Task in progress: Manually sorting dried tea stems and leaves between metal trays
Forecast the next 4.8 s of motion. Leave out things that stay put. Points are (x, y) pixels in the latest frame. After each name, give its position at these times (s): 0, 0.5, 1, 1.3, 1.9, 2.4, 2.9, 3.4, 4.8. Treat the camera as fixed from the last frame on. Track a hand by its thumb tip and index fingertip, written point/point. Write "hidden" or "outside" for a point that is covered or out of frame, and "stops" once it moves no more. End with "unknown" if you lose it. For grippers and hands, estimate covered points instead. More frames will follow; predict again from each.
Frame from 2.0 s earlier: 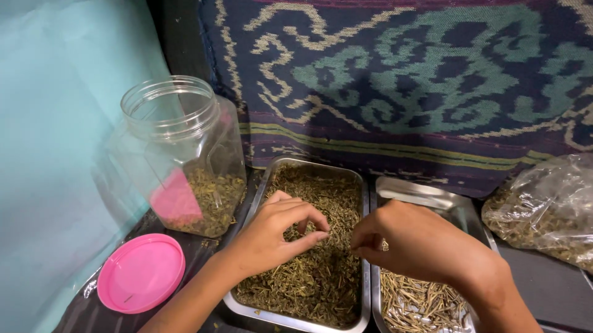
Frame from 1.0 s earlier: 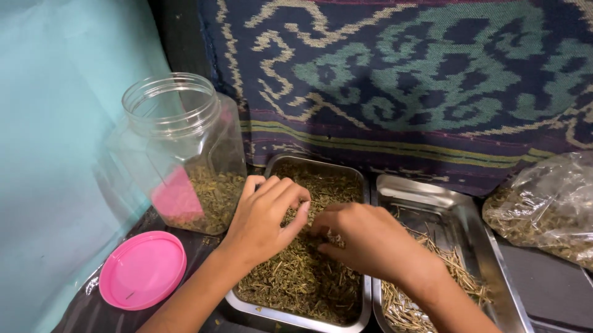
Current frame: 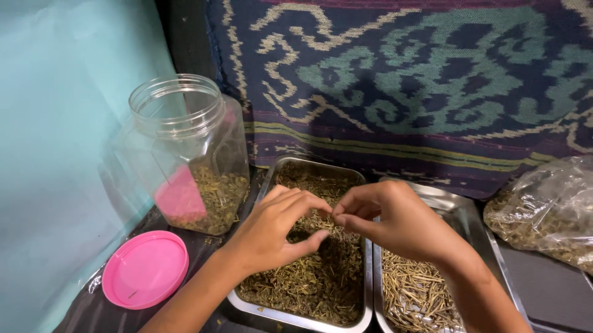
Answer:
small dried tea leaf piece: (332, 216) (330, 219) (332, 222) (333, 223) (281, 162) hidden hidden hidden hidden
left hand: (330, 233)/(329, 213) (328, 235)/(329, 214) (325, 230)/(327, 221) (327, 231)/(328, 221) (269, 164)/(272, 168) (168, 98)/(173, 86) (319, 271)/(317, 261) (323, 262)/(318, 261) (332, 267)/(330, 263)
right hand: (334, 221)/(332, 224) (330, 223)/(328, 228) (335, 229)/(326, 225) (337, 234)/(333, 233) (340, 283)/(335, 274) (344, 285)/(341, 281) (344, 285)/(341, 281) (345, 285)/(340, 281) (333, 268)/(334, 265)

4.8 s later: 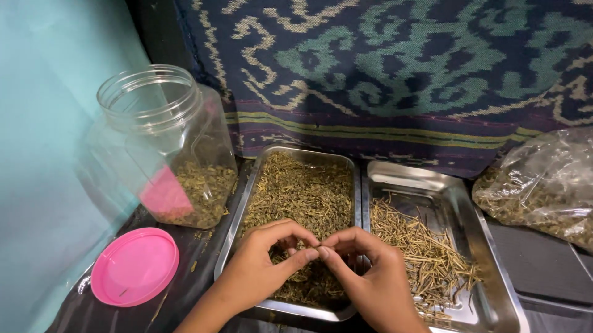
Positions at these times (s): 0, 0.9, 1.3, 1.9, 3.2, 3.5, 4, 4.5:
pinch of dried tea leaves: (318, 248) (316, 247) (316, 247) hidden (315, 244) (317, 245) (155, 77) (144, 71)
left hand: (318, 252)/(316, 248) (297, 234)/(298, 235) (311, 249)/(314, 247) (300, 235)/(302, 233) (310, 246)/(314, 241) (316, 251)/(316, 245) (153, 74)/(145, 72) (132, 78)/(139, 75)
right hand: (320, 253)/(321, 250) (308, 264)/(306, 261) (320, 251)/(316, 252) (306, 278)/(305, 274) (320, 251)/(315, 244) (317, 254)/(317, 250) (322, 257)/(318, 253) (322, 257)/(319, 258)

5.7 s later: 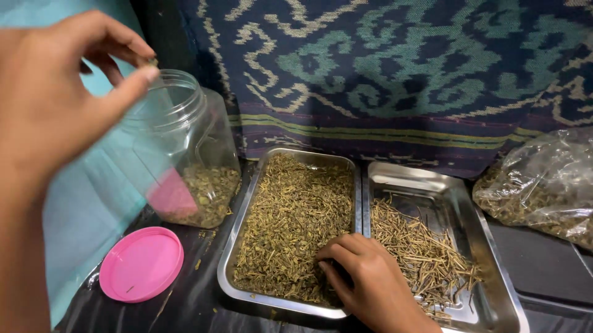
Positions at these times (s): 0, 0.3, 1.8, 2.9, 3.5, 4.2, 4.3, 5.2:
left hand: (154, 73)/(148, 62) (154, 99)/(155, 92) (295, 211)/(297, 214) (292, 194)/(295, 193) (292, 195)/(295, 196) (308, 230)/(309, 220) (317, 229)/(308, 218) (311, 214)/(307, 209)
right hand: (321, 263)/(320, 260) (319, 266)/(319, 261) (328, 250)/(327, 219) (333, 219)/(323, 223) (333, 231)/(330, 237) (337, 218)/(334, 224) (335, 219)/(330, 221) (359, 210)/(353, 213)

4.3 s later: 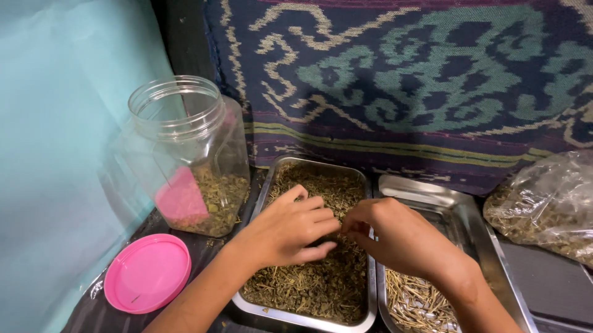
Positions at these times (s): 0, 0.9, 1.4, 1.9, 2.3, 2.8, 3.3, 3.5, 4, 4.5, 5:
pinch of dried tea leaves: hidden hidden hidden hidden hidden hidden hidden (333, 212) (342, 212) (348, 219) (366, 244)
left hand: (334, 245)/(324, 233) (327, 229)/(323, 224) (317, 242)/(307, 242) (314, 211)/(308, 212) (311, 200)/(308, 200) (312, 202)/(313, 199) (316, 205)/(315, 204) (329, 213)/(330, 203) (334, 217)/(337, 209) (344, 223)/(347, 216) (368, 252)/(368, 240)
right hand: (352, 235)/(347, 238) (378, 227)/(371, 230) (354, 252)/(342, 246) (357, 240)/(355, 247) (330, 268)/(325, 257) (334, 259)/(328, 255) (332, 254)/(327, 254) (339, 218)/(336, 222) (344, 223)/(344, 226) (352, 262)/(356, 261) (368, 245)/(364, 241)

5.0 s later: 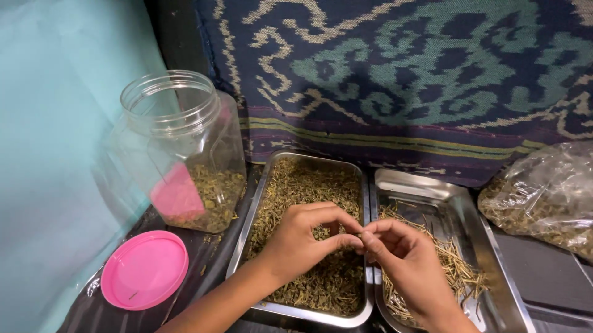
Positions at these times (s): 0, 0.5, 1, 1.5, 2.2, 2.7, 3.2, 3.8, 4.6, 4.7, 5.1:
pinch of dried tea leaves: (361, 237) (343, 225) (156, 80) hidden hidden hidden hidden hidden hidden hidden hidden
left hand: (363, 245)/(363, 233) (340, 230)/(339, 223) (149, 84)/(149, 81) (289, 266)/(299, 252) (322, 263)/(329, 268) (323, 218)/(328, 210) (320, 245)/(315, 239) (329, 268)/(323, 255) (335, 258)/(328, 255) (336, 256)/(329, 251) (345, 253)/(342, 251)
right hand: (363, 238)/(359, 235) (354, 250)/(351, 250) (346, 264)/(344, 262) (348, 262)/(344, 258) (350, 259)/(344, 256) (350, 257)/(347, 253) (356, 252)/(352, 246) (352, 254)/(350, 249) (344, 261)/(343, 256) (344, 260)/(343, 255) (343, 262)/(348, 255)

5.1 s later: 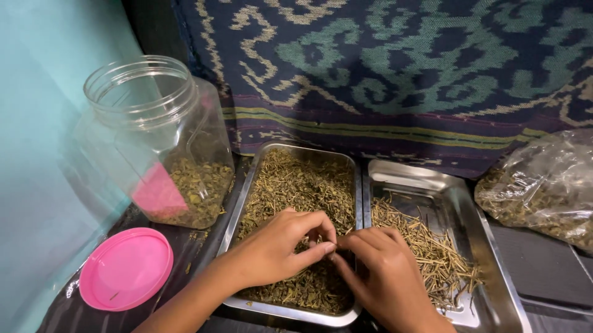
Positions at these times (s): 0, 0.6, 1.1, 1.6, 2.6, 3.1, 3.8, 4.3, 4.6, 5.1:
thin dried tea stem: hidden (335, 230) (332, 248) (337, 241) (334, 248) hidden hidden hidden hidden hidden
left hand: (333, 248)/(331, 246) (330, 231)/(330, 230) (327, 229)/(331, 225) (329, 242)/(330, 242) (331, 255)/(326, 249) (307, 287)/(302, 269) (326, 255)/(320, 250) (335, 262)/(333, 247) (324, 287)/(320, 271) (324, 277)/(319, 273)
right hand: (332, 257)/(337, 249) (345, 247)/(343, 233) (341, 252)/(336, 244) (345, 250)/(344, 238) (339, 255)/(340, 249) (404, 223)/(403, 215) (333, 261)/(333, 252) (348, 262)/(347, 255) (394, 237)/(392, 231) (373, 244)/(374, 237)

